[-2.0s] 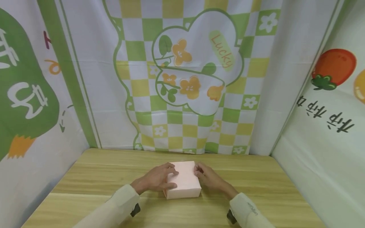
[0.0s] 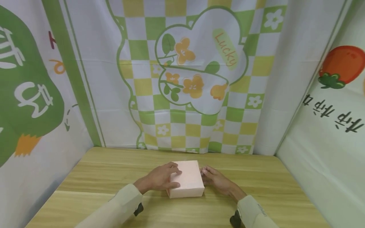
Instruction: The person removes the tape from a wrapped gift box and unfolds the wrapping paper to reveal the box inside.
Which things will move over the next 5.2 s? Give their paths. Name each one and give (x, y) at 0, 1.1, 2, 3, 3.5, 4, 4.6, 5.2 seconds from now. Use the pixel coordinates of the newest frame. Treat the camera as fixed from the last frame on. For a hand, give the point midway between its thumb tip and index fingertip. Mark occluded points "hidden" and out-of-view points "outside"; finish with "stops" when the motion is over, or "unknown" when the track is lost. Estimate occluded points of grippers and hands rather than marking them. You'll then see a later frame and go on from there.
pink wrapping paper with white underside: (186, 179) (185, 178) (185, 179) (185, 182) (184, 173) (186, 178) (184, 196) (185, 199)
left hand: (183, 178) (174, 175) (173, 194) (171, 192) (172, 179) (172, 184) (165, 192) (168, 207)
right hand: (204, 171) (202, 177) (208, 193) (206, 187) (206, 176) (210, 186) (208, 188) (205, 196)

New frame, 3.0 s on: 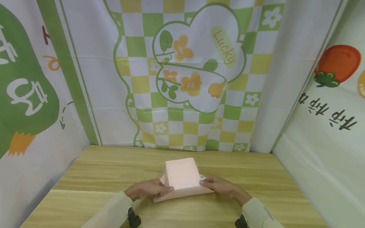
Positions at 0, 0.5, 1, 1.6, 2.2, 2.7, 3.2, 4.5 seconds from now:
pink wrapping paper with white underside: (183, 180) (182, 171) (184, 176) (182, 194) (183, 197) (184, 197) (183, 196) (183, 188)
left hand: (169, 190) (170, 177) (170, 182) (163, 190) (166, 205) (167, 200) (168, 199) (169, 182)
right hand: (204, 184) (204, 174) (208, 184) (206, 185) (203, 193) (203, 190) (201, 191) (200, 183)

